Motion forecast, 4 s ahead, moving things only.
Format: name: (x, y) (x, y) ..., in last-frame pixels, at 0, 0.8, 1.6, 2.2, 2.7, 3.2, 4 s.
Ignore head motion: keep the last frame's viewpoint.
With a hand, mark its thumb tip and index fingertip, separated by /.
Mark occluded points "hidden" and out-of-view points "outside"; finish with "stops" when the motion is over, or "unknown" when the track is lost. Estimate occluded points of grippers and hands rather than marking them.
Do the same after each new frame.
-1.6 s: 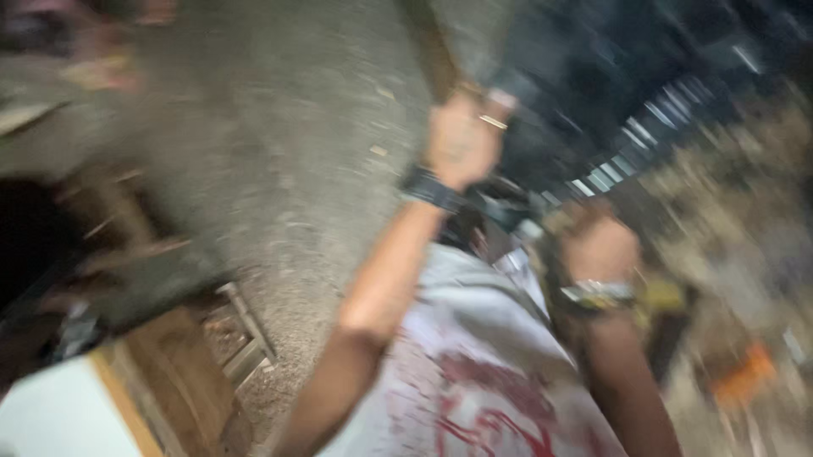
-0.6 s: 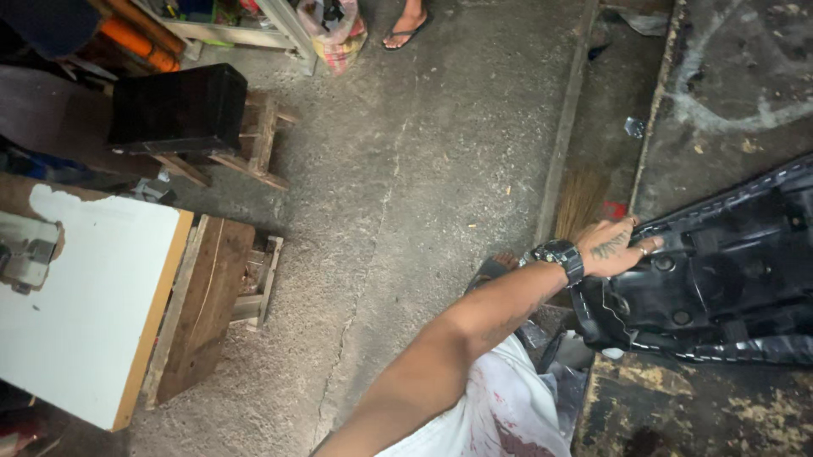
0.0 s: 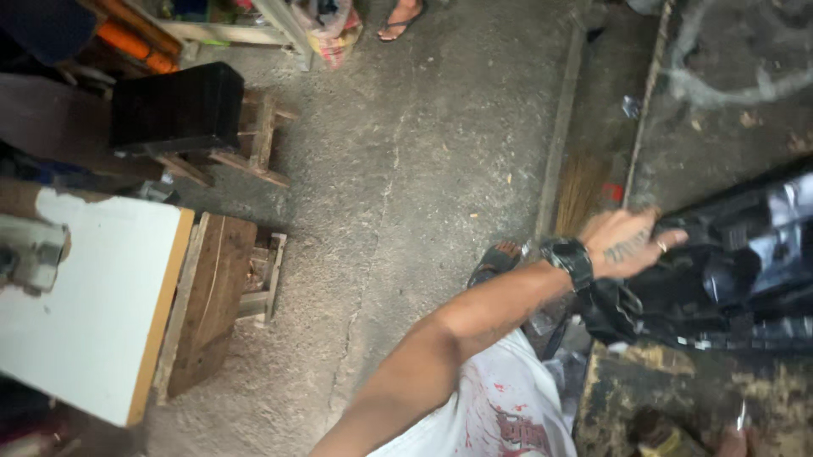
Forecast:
black motorcycle seat: (730, 267) (794, 290) (779, 284) (746, 278) (754, 266) (759, 262) (746, 234)
left hand: (680, 234)/(645, 230) (679, 246)/(654, 221) (671, 244)/(655, 223) (697, 243)/(680, 222) (690, 233)/(659, 224) (696, 228)/(671, 209) (665, 205)/(653, 177)
right hand: (725, 393)/(729, 403) (690, 381)/(695, 380) (674, 396)/(685, 404) (694, 368)/(702, 394) (694, 359)/(707, 386) (704, 345)/(722, 360) (709, 333)/(715, 348)

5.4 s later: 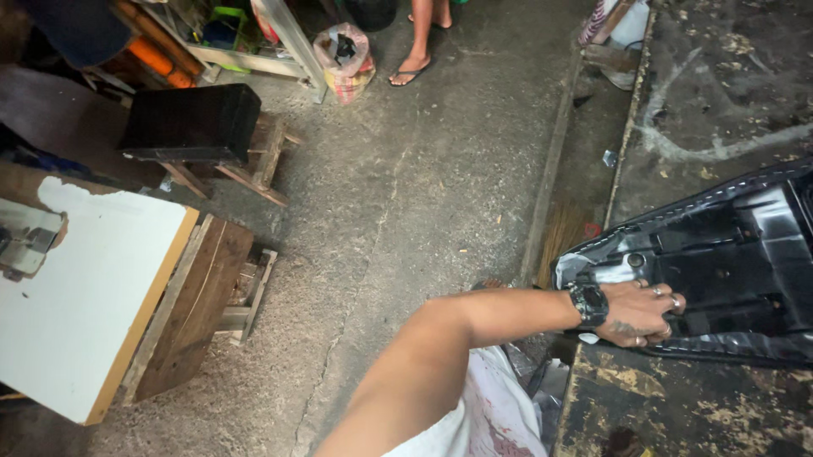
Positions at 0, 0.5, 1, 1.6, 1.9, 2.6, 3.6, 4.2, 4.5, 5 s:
black motorcycle seat: (718, 267) (721, 268) (724, 271) (762, 309) (740, 318) (721, 320) (690, 324) (695, 324) (706, 325) (707, 327)
yellow pneumatic staple gun: outside outside outside outside outside outside outside outside (620, 448) (618, 438)
left hand: (637, 343)/(645, 338) (643, 346)/(658, 342) (663, 346)/(688, 345) (660, 373)/(677, 371) (629, 381)/(653, 370) (634, 390)/(658, 375) (661, 370)/(710, 353) (666, 385)/(712, 363) (668, 389)/(716, 370) (666, 394)/(716, 372)
right hand: (692, 408)/(713, 402) (632, 356)/(643, 351) (638, 339)/(679, 326) (642, 400)/(659, 390) (629, 389)/(644, 399) (636, 392)/(641, 377) outside outside outside outside/(634, 454)

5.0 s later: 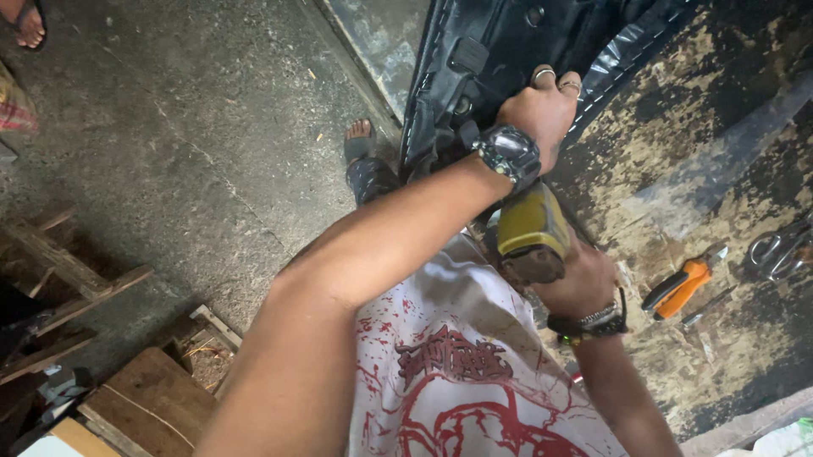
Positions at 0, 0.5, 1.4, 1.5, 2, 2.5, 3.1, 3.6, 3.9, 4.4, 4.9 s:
black motorcycle seat: (527, 44) (525, 33) (535, 31) (539, 31) (548, 32) (522, 38) (495, 52) (484, 57) (484, 57) (496, 49) outside
yellow pneumatic staple gun: (530, 231) (533, 222) (555, 233) (552, 233) (545, 219) (621, 245) (614, 250) (614, 245) (611, 243) (646, 234) (646, 234)
left hand: (539, 142)/(561, 84) (535, 130)/(553, 80) (559, 114)/(570, 91) (555, 126)/(570, 97) (567, 123)/(575, 103) (505, 156)/(507, 140) (436, 220)/(439, 214) (427, 219)/(455, 208) (433, 221)/(460, 205) (459, 216)/(454, 214) (479, 158)/(455, 89)
right hand: (526, 263)/(550, 219) (531, 265)/(549, 231) (558, 262)/(568, 235) (555, 268)/(570, 228) (539, 255)/(555, 247) (594, 258)/(618, 259) (564, 260)/(606, 249) (581, 253)/(601, 255) (582, 254)/(604, 254) (580, 239)/(596, 234) (462, 147)/(522, 145)

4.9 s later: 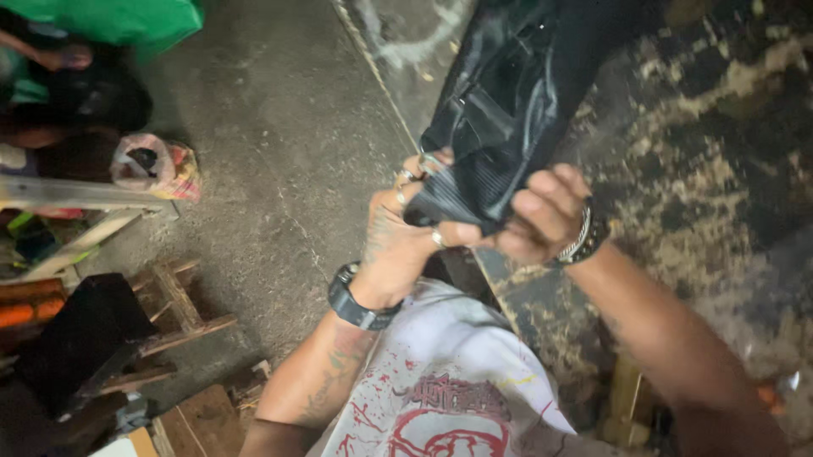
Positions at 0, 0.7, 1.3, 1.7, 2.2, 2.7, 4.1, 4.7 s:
black motorcycle seat: (521, 83) outside (554, 126) (551, 186) (554, 199) (554, 202) (549, 202) (546, 203)
yellow pneumatic staple gun: (629, 406) (629, 406) (629, 406) (644, 358) (625, 411) (552, 379) (649, 364) (652, 373)
left hand: (478, 241)/(465, 196) (390, 131)/(391, 136) (529, 272)/(491, 262) (526, 293)/(520, 291) (535, 294)/(522, 289) (526, 294)/(528, 292) (547, 306)/(530, 291) (536, 300)/(521, 298)
right hand: (480, 236)/(508, 234) (372, 183)/(383, 138) (520, 323)/(556, 286) (599, 384)/(668, 374) (588, 423)/(620, 400) (518, 406)/(539, 391) (608, 382)/(675, 370) (607, 387)/(672, 376)

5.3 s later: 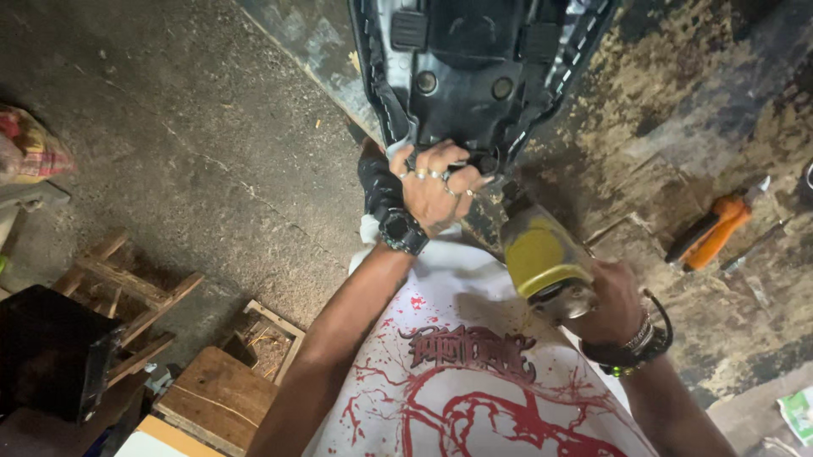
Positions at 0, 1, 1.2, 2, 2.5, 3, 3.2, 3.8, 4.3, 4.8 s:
black motorcycle seat: (473, 44) (475, 41) (479, 43) (486, 40) (482, 25) (489, 28) (492, 31) (489, 24) (489, 30) (503, 26)
yellow pneumatic staple gun: (544, 256) (539, 244) (558, 260) (523, 246) (537, 247) (571, 235) (563, 228) (564, 217) (565, 243) (541, 217)
left hand: (478, 178)/(474, 176) (471, 188)/(477, 168) (468, 194)/(476, 167) (473, 194)/(479, 176) (481, 191)/(479, 176) (488, 193)/(475, 188) stops
right hand: (550, 290)/(550, 264) (527, 277)/(542, 256) (543, 289)/(545, 282) (514, 286)/(522, 270) (537, 278)/(539, 276) (593, 265)/(589, 252) (583, 259)/(581, 242) (571, 252)/(577, 232) (587, 271)/(587, 253) (564, 246)/(573, 227)

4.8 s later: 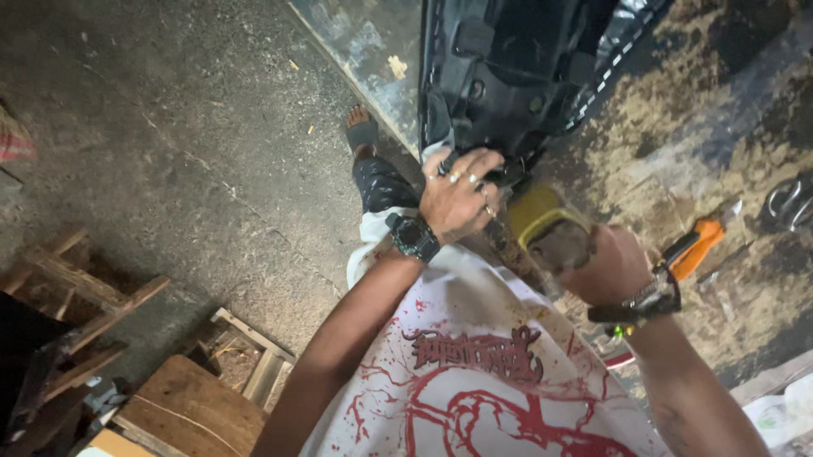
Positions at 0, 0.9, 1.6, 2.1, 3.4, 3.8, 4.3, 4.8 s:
black motorcycle seat: (521, 53) (491, 45) (482, 38) (489, 63) (506, 60) stops
yellow pneumatic staple gun: (549, 226) (620, 255) (617, 263) stops
thin metal cutter blade: (725, 264) (725, 264) (663, 246) (618, 232) hidden hidden hidden (530, 168)
left hand: (494, 198)/(489, 196) (465, 166)/(465, 158) (478, 165)/(458, 164) (485, 175)/(467, 171) (495, 177)/(482, 172) stops
right hand: (559, 258)/(567, 241) (563, 248)/(610, 221) (719, 227)/(727, 227) (608, 206)/(607, 193) (522, 165)/(546, 185) (537, 167)/(544, 167) (534, 169)/(542, 174) (513, 164)/(529, 161)

